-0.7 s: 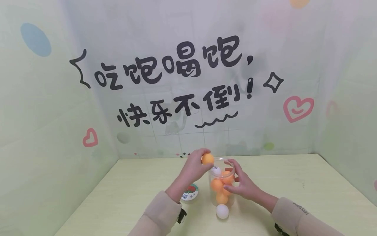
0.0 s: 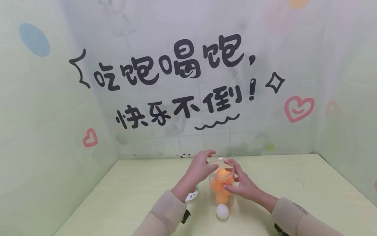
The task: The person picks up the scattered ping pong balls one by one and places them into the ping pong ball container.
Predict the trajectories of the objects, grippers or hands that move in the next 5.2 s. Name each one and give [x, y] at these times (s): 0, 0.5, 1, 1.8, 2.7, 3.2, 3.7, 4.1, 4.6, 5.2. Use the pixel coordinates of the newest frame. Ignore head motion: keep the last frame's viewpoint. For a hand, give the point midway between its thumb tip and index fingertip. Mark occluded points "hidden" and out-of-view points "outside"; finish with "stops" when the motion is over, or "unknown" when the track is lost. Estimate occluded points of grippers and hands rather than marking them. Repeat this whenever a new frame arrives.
white ping pong ball: [222, 211] [222, 211] [222, 211] [222, 211] [222, 211] [219, 226] [224, 231] [229, 228] [239, 217] [247, 201]
left hand: [212, 159] [210, 162] [211, 171] [207, 181] stops
right hand: [220, 172] [220, 172] [220, 176] [217, 183] [221, 224] [216, 232] [218, 233] [223, 230] [231, 219] [239, 203]

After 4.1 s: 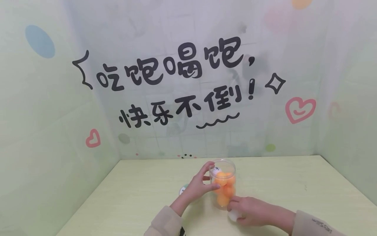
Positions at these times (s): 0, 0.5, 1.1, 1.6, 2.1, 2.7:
white ping pong ball: [234, 214] [242, 204] [249, 188] [250, 173] [248, 163] [241, 157]
right hand: [229, 216] [235, 206] [242, 190] [243, 175] [241, 166] [235, 160]

